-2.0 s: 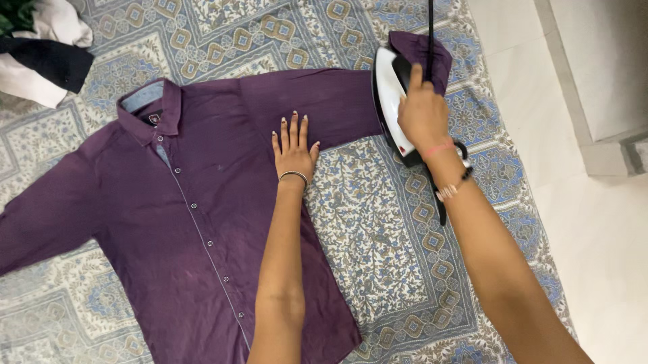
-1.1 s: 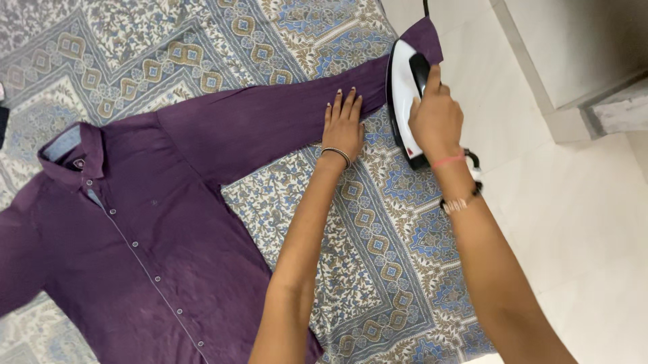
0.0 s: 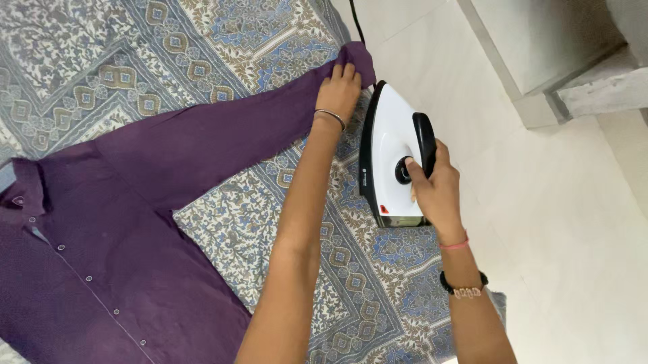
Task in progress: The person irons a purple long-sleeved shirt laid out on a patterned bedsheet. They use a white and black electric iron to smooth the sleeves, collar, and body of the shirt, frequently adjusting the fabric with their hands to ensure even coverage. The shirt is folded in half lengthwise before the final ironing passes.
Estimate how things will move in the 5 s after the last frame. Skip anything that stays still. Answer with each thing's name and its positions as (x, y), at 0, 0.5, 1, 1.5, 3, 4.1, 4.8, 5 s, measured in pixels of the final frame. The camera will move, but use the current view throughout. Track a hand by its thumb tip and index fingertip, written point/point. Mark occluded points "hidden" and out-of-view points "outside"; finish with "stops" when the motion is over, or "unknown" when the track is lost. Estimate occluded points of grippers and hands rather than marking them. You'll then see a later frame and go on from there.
white and black electric iron: (397, 160) (382, 153) (376, 199) (353, 201) (368, 197) stops
purple long-sleeved shirt: (113, 273) (129, 292) (129, 292) (129, 292) (111, 313) (118, 349) (146, 283) (149, 290)
left hand: (351, 88)/(353, 79) (355, 180)/(356, 165) (398, 262)/(381, 245) (362, 269)/(359, 246) (171, 173)/(142, 166) outside outside outside
right hand: (410, 162)/(423, 141) (387, 186)/(408, 162) (377, 239)/(387, 225) (373, 250)/(377, 223) (210, 218)/(192, 204) outside outside outside

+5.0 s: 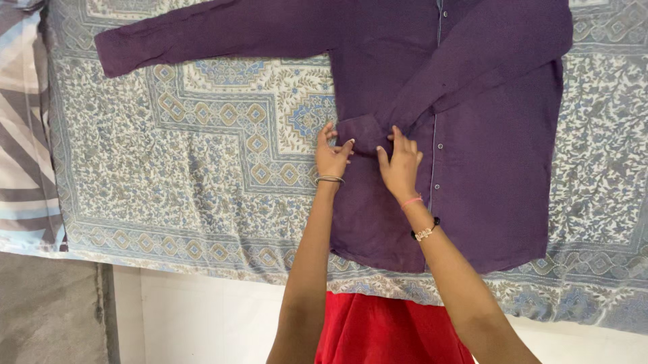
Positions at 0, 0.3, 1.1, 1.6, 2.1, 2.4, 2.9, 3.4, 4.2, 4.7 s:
purple long-sleeved shirt: (441, 119) (442, 120) (432, 121) (435, 120) (424, 109) (438, 96) (426, 109) (452, 126) (491, 132) (491, 132)
left hand: (351, 143)/(330, 124) (337, 159)/(344, 150) (369, 106)/(362, 107) (483, 7)/outside outside outside (417, 101)/(401, 70) (369, 159)/(357, 156) (373, 190)/(379, 165) (470, 247)/(476, 216)
right hand: (380, 149)/(395, 126) (386, 170)/(384, 163) (431, 123)/(431, 130) (545, 68)/(564, 54) (542, 52)/(559, 30) (560, 46)/(563, 38) (566, 39)/(590, 27) (396, 174)/(404, 181) (371, 207)/(384, 181) (469, 251)/(485, 223)

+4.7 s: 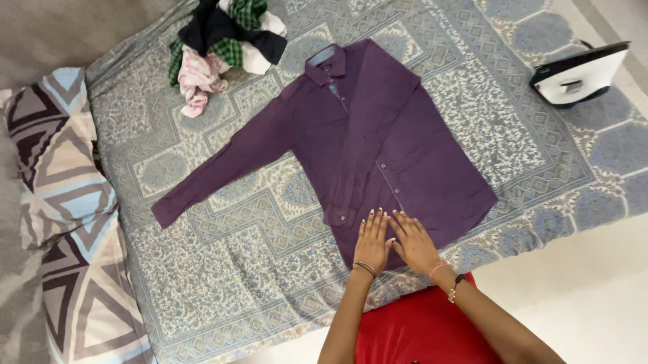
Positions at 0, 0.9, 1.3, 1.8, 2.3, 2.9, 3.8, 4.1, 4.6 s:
white and black electric iron: (577, 77) (577, 77) (554, 102) (556, 120) (492, 112) (383, 102) (353, 79) (349, 70) (346, 61)
left hand: (391, 239)/(382, 214) (545, 156)/(560, 127) (545, 134)/(517, 117) (568, 142)/(547, 136) (502, 119)/(489, 126) (385, 105)/(388, 109) (340, 119)/(328, 90) (327, 110)/(326, 86) (331, 119)/(326, 90)
right hand: (391, 242)/(391, 217) (554, 161)/(573, 132) (544, 140)/(567, 112) (553, 140)/(553, 128) (501, 141)/(512, 124) (397, 125)/(405, 111) (354, 90)/(367, 73) (353, 75)/(364, 62) (350, 62)/(360, 56)

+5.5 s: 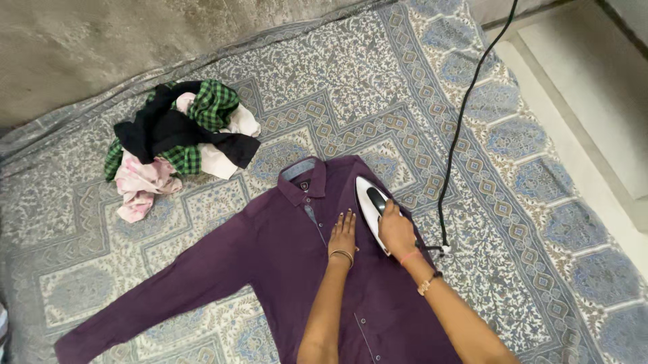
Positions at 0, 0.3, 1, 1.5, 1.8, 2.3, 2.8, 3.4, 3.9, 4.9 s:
white and black electric iron: (376, 213) (370, 214) (359, 230) (349, 231) (367, 271) (357, 310) (354, 336) outside outside (384, 362)
purple long-sleeved shirt: (349, 281) (349, 281) (349, 281) (349, 281) (349, 281) (366, 292) (371, 286) (368, 275) (371, 273) (369, 270)
left hand: (356, 249)/(352, 213) (356, 255)/(346, 217) (341, 263)/(337, 238) (342, 302)/(339, 276) (335, 327)/(325, 295) (309, 358)/(297, 356) outside outside outside outside
right hand: (381, 221)/(392, 204) (376, 217)/(384, 197) (361, 234)/(371, 215) (351, 235)/(361, 220) (371, 275)/(380, 254) (361, 315)/(366, 292) (360, 344)/(364, 319) outside/(351, 348) outside outside/(378, 358)

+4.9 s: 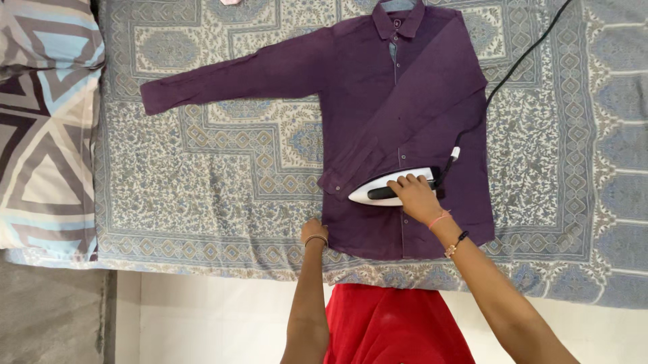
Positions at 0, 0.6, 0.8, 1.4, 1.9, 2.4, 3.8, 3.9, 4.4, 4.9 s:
white and black electric iron: (395, 189) (397, 198) (385, 215) (416, 236) (468, 184) (487, 204) (453, 103) (445, 85) (441, 55) (452, 39)
left hand: (327, 226)/(318, 225) (332, 235)/(324, 231) (338, 233)/(350, 219) (365, 225)/(367, 215) (415, 243)/(430, 227) (429, 267)/(442, 251) (410, 124)/(409, 104) (408, 108)/(407, 90) (411, 104)/(408, 67) (414, 100)/(409, 64)
right hand: (405, 197)/(391, 185) (396, 206)/(385, 201) (385, 223)/(377, 219) (424, 244)/(411, 235) (472, 190)/(483, 176) (483, 214)/(498, 202) (451, 111)/(466, 100) (440, 92)/(454, 82) (441, 60)/(458, 50) (456, 41)/(472, 34)

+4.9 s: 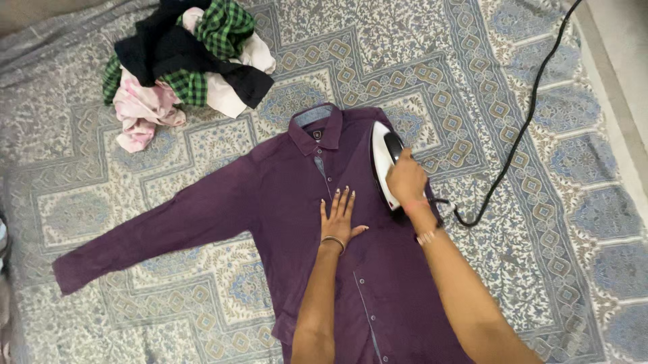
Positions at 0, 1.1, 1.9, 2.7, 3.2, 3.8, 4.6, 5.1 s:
white and black electric iron: (390, 166) (415, 276) (469, 310) outside (353, 317) (323, 257) (293, 211) (285, 246)
left hand: (368, 229)/(352, 192) (382, 275)/(366, 249) outside/(426, 341) outside (341, 355)/(326, 332) (309, 311)/(301, 296) (275, 259)/(268, 238) (273, 261)/(267, 241)
right hand: (394, 167)/(409, 157) (422, 278)/(433, 267) (473, 309)/(490, 302) outside (360, 324)/(365, 298) (320, 252)/(335, 228) (293, 208)/(307, 186) (286, 246)/(302, 223)

